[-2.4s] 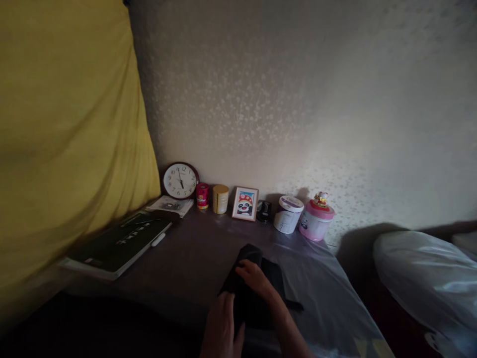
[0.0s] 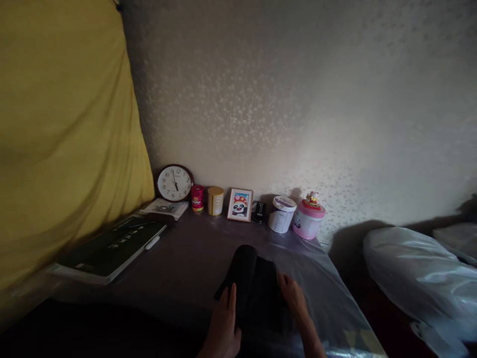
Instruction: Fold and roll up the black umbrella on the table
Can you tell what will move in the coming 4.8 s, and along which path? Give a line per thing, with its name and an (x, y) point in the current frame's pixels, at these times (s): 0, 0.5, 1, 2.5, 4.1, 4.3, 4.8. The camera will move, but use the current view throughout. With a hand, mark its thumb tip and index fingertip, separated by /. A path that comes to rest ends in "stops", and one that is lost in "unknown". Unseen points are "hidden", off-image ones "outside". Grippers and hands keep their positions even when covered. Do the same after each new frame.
left hand: (228, 331)/(233, 286) (229, 331)/(232, 286) (228, 336)/(233, 288) (231, 319)/(239, 286) (225, 326)/(232, 280) stops
right hand: (278, 279)/(274, 277) (275, 267)/(271, 275) (256, 250)/(254, 256) (237, 271)/(230, 271) unknown

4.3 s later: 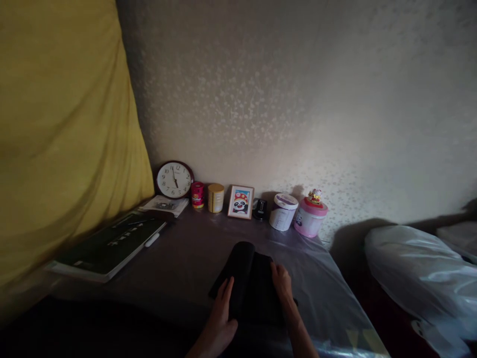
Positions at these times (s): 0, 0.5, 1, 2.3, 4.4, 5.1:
left hand: (224, 325)/(232, 279) (226, 327)/(234, 281) (228, 328)/(236, 285) (229, 307)/(243, 285) (227, 319)/(226, 277) (227, 320)/(232, 278)
right hand: (274, 263)/(271, 270) (274, 261)/(272, 270) (251, 244)/(249, 248) (238, 270)/(230, 269) (278, 271)/(272, 270) (255, 257)/(253, 254)

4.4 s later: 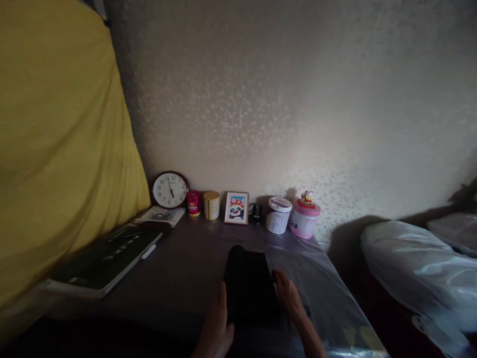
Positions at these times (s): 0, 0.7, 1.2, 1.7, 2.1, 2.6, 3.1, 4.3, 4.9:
left hand: (225, 326)/(222, 283) (224, 327)/(228, 284) (224, 323)/(229, 300) (235, 316)/(238, 294) (229, 319)/(238, 290) (232, 325)/(234, 290) (236, 333)/(234, 289) (229, 330)/(231, 293) (226, 331)/(226, 303)
right hand: (274, 274)/(269, 274) (250, 261)/(249, 258) (227, 266)/(228, 261) (224, 270)/(220, 277) (227, 273)/(222, 277) (234, 251)/(228, 254) (275, 276)/(267, 268) (234, 263)/(235, 259) (226, 270)/(224, 274)

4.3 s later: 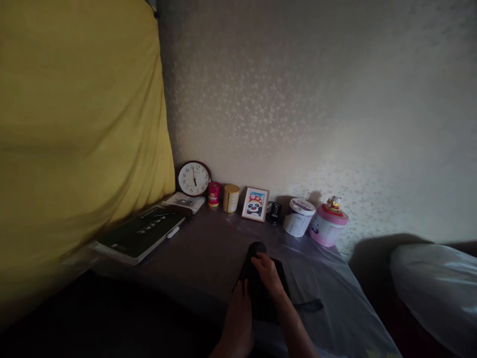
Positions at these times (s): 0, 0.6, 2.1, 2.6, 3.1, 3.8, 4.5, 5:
left hand: (244, 320)/(247, 286) (240, 321)/(242, 295) (247, 317)/(250, 281) (250, 314)/(251, 280) (249, 313)/(250, 280) (243, 319)/(245, 281) (242, 317)/(245, 287) (250, 309)/(252, 287)
right hand: (253, 258)/(253, 255) (244, 263)/(241, 267) (254, 245)/(248, 246) unknown

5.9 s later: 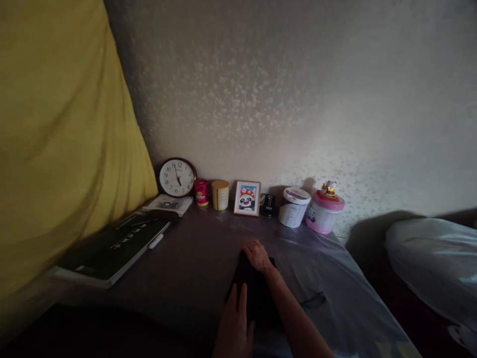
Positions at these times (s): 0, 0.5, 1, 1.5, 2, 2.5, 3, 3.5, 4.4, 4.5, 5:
left hand: (245, 324)/(244, 285) (247, 327)/(243, 285) (240, 333)/(241, 284) (239, 333)/(240, 286) (238, 328)/(239, 287) (241, 328)/(249, 291) (239, 325)/(246, 286) (236, 330)/(245, 284) (236, 325)/(239, 282) (237, 325)/(239, 283) (235, 324)/(234, 280)

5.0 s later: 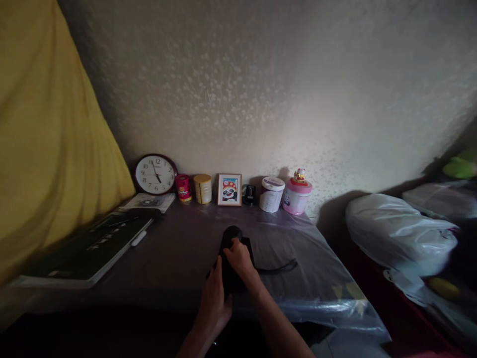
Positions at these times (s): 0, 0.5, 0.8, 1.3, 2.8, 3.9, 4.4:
left hand: (223, 295)/(220, 259) (222, 294)/(230, 266) (221, 295)/(225, 267) (222, 296)/(222, 269) (222, 290)/(219, 263) stops
right hand: (228, 250)/(230, 242) (224, 251)/(225, 242) (221, 253)/(217, 249) (226, 250)/(218, 250) (234, 249)/(237, 241) (220, 256)/(217, 251) (229, 255)/(223, 246)

